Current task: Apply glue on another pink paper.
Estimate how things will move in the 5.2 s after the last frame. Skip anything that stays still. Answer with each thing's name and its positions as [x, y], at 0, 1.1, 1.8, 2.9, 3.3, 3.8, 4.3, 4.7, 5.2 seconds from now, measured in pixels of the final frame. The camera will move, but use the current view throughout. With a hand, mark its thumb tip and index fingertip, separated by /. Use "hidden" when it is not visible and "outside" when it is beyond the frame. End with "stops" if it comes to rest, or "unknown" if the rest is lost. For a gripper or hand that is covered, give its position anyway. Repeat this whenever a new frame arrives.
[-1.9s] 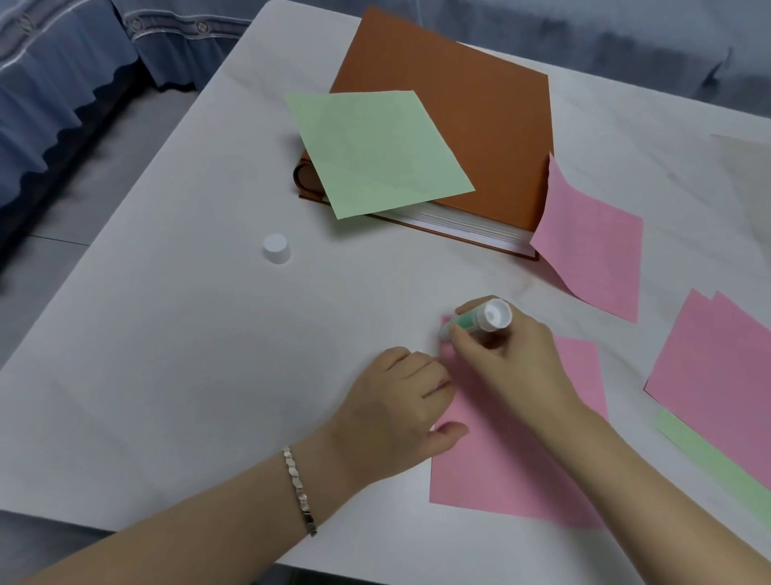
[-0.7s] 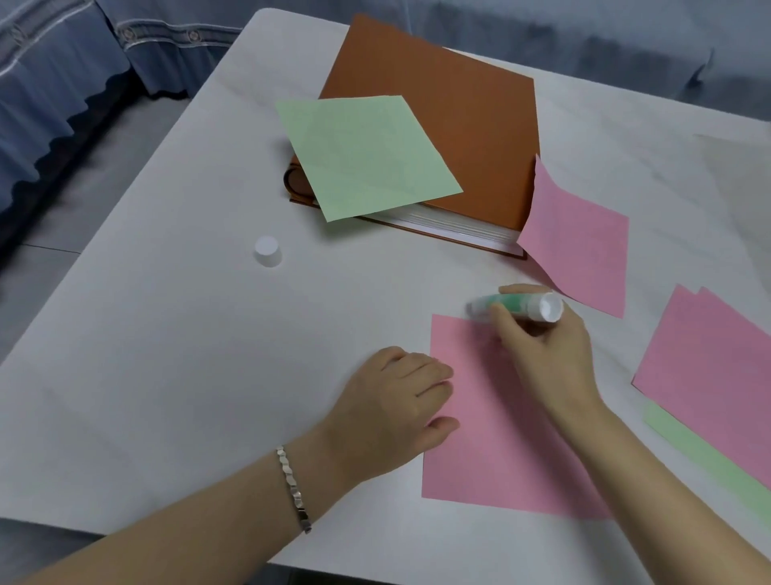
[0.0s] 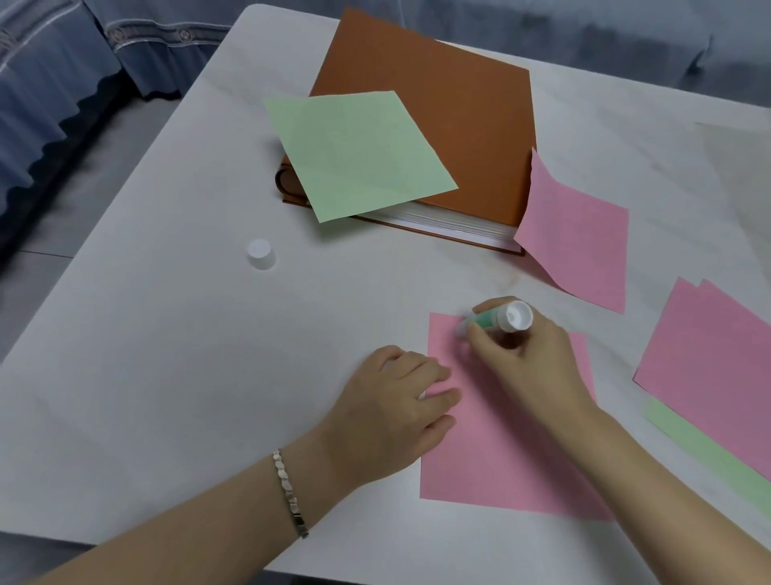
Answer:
green and white glue stick: [495, 321] [526, 321] [519, 313] [518, 309] [551, 338] [535, 314] [569, 360] [547, 324] [570, 364]
flat pink paper square: [506, 415] [506, 407] [505, 406] [499, 392] [496, 391] stops
left hand: [452, 403]/[453, 390] [459, 414]/[464, 390] [467, 429]/[464, 392] [474, 420]/[481, 390] [490, 428]/[472, 399] [489, 431]/[493, 398] [488, 425]/[492, 398] [489, 427]/[491, 397] [488, 424]/[507, 402]
right hand: [466, 328]/[469, 322] [498, 321]/[500, 312] [492, 316]/[493, 302] [491, 311]/[498, 321] [517, 337]/[523, 341] [506, 314]/[512, 322] [534, 358]/[539, 362] [515, 327]/[523, 330] [533, 366]/[538, 366]

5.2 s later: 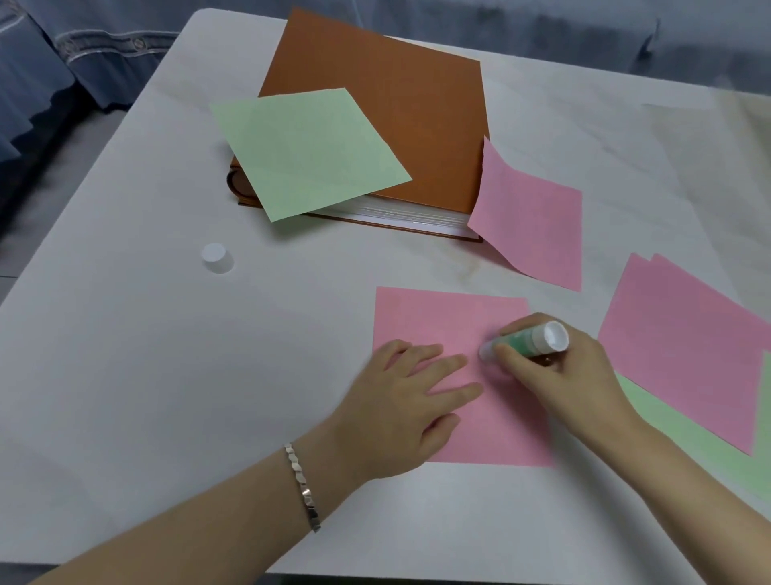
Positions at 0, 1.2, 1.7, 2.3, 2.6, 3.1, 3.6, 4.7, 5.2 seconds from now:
green and white glue stick: [524, 343] [521, 294] [539, 344] [554, 307] [553, 347] [553, 300] [537, 351] [603, 336] [558, 351]
flat pink paper square: [455, 374] [456, 373] [454, 372] [454, 370] [455, 371] [440, 365] [412, 349] [424, 398] [441, 405]
left hand: [452, 408]/[471, 386] [453, 407]/[469, 385] [453, 407]/[469, 385] [452, 407]/[469, 384] [453, 407]/[468, 385] [432, 402]/[448, 381] [450, 410]/[467, 393] [488, 403]/[473, 373] [375, 348]/[382, 328]
right hand: [490, 348]/[494, 346] [491, 295]/[497, 290] [505, 350]/[509, 352] [517, 304]/[527, 297] [520, 352]/[524, 352] [523, 298]/[530, 298] [504, 351]/[514, 353] [564, 325]/[576, 317] [529, 340]/[531, 339]

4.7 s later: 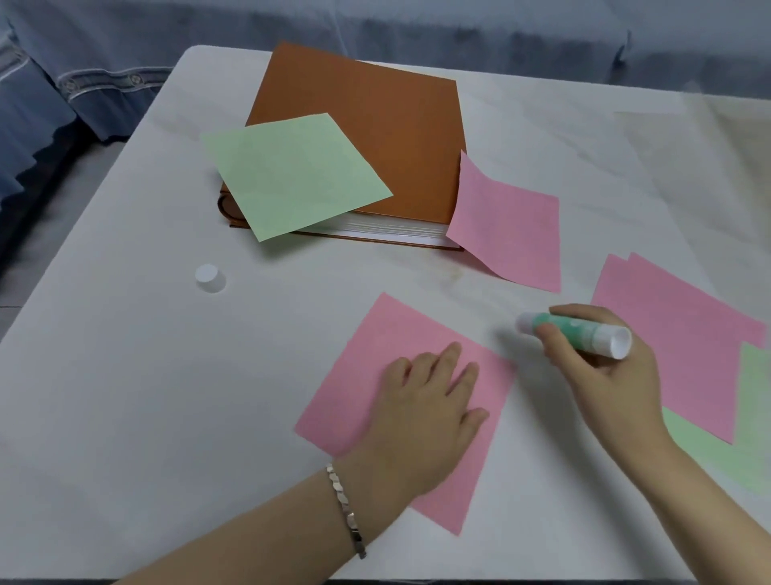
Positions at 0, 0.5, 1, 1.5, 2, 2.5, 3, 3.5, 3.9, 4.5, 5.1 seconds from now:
green and white glue stick: [575, 333] [535, 350] [471, 312] [466, 308] [523, 313] [465, 325] [524, 325] [475, 337] [530, 335] [464, 352] [524, 345]
flat pink paper square: [413, 403] [430, 409] [455, 402] stops
left hand: [474, 404]/[461, 377] [364, 356]/[372, 337] [375, 362]/[380, 341] stops
right hand: [539, 325]/[549, 317] [507, 341]/[509, 340] [445, 310]/[436, 327] [443, 313]/[454, 318] [490, 314]/[495, 317] [443, 330]/[453, 334] [483, 326]/[488, 330] [448, 342]/[457, 348] [494, 335]/[501, 331] [436, 362]/[444, 355] [497, 354]/[504, 342]

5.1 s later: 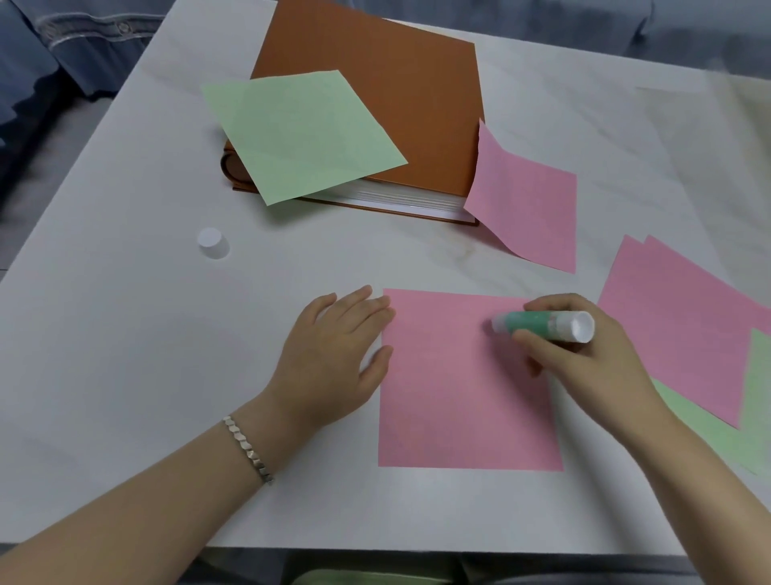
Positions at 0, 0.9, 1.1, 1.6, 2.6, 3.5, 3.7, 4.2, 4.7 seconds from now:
green and white glue stick: [542, 324] [530, 323] [474, 340] [536, 329] [543, 339] [489, 317] [527, 315] [480, 338] [497, 345]
flat pink paper square: [464, 378] [458, 364] [458, 365] [459, 364] [452, 357] [445, 327] stops
left hand: [383, 341]/[385, 317] [384, 345]/[381, 320] [383, 345]/[379, 318] [384, 345]/[379, 319] [375, 335]/[377, 328] [385, 352]/[371, 308] stops
right hand: [513, 332]/[522, 320] [491, 319]/[503, 317] [444, 340]/[451, 345] [505, 332]/[504, 341] [505, 336]/[520, 323] [463, 323]/[468, 326] [494, 319]/[502, 320] [450, 345]/[455, 347] [468, 348]/[477, 349]

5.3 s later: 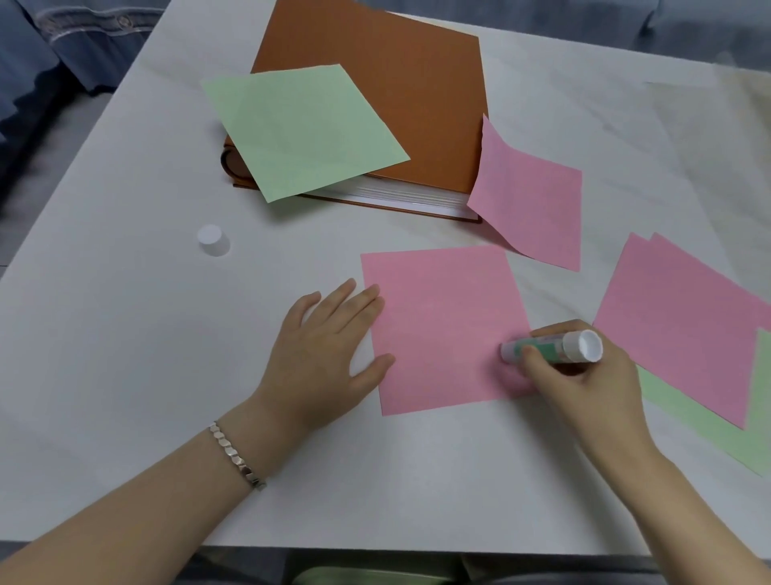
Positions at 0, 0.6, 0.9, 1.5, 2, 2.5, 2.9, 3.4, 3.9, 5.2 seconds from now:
green and white glue stick: [552, 350] [543, 362] [514, 379] [570, 379] [573, 360] [579, 357] [537, 358] [507, 374] [460, 377] [494, 391]
flat pink paper square: [448, 324] [448, 326] [449, 325] [447, 328] [439, 295] [440, 293] [458, 344] [461, 313] stops
left hand: [388, 347]/[376, 303] [389, 347]/[377, 304] [388, 349]/[375, 304] [386, 349]/[375, 303] [385, 345]/[413, 316] [433, 406]/[434, 373] [384, 414]/[397, 397] [412, 390]/[400, 363] [422, 396]/[411, 365] [419, 384]/[408, 361]
right hand: [513, 350]/[518, 350] [510, 366]/[512, 366] [481, 384]/[486, 384] [530, 381]/[536, 381] [534, 361]/[551, 358] [544, 356]/[556, 350] [502, 361]/[512, 354] [473, 377]/[484, 375] [430, 388]/[438, 385] [466, 406]/[466, 400]

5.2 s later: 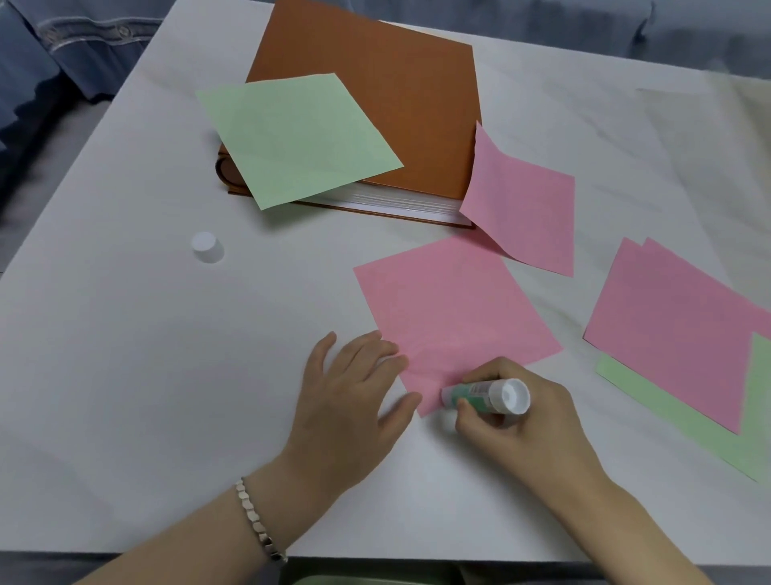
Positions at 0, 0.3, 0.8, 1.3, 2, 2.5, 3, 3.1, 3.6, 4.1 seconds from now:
green and white glue stick: [485, 397] [488, 385] [464, 400] [553, 369] [503, 378] [559, 361] [587, 363] [576, 375] [605, 386] [557, 332]
flat pink paper square: [455, 317] [454, 317] [456, 321] [459, 321] [464, 332] [464, 332] [462, 331] [463, 332] [462, 333] [439, 330]
left hand: [412, 390]/[402, 367] [415, 400]/[403, 366] [418, 401]/[403, 369] [416, 402]/[402, 369] [400, 403]/[394, 363] [401, 405]/[394, 365] [399, 404]/[392, 364] [399, 404]/[392, 364] [400, 405]/[394, 364] [366, 375]/[372, 342]
right hand: [458, 412]/[458, 406] [457, 397]/[461, 394] [433, 412]/[439, 406] [519, 376]/[522, 375] [471, 386]/[476, 387] [518, 359]/[537, 364] [546, 359]/[567, 365] [531, 374]/[548, 379] [562, 385]/[578, 387] [577, 363]/[535, 322]

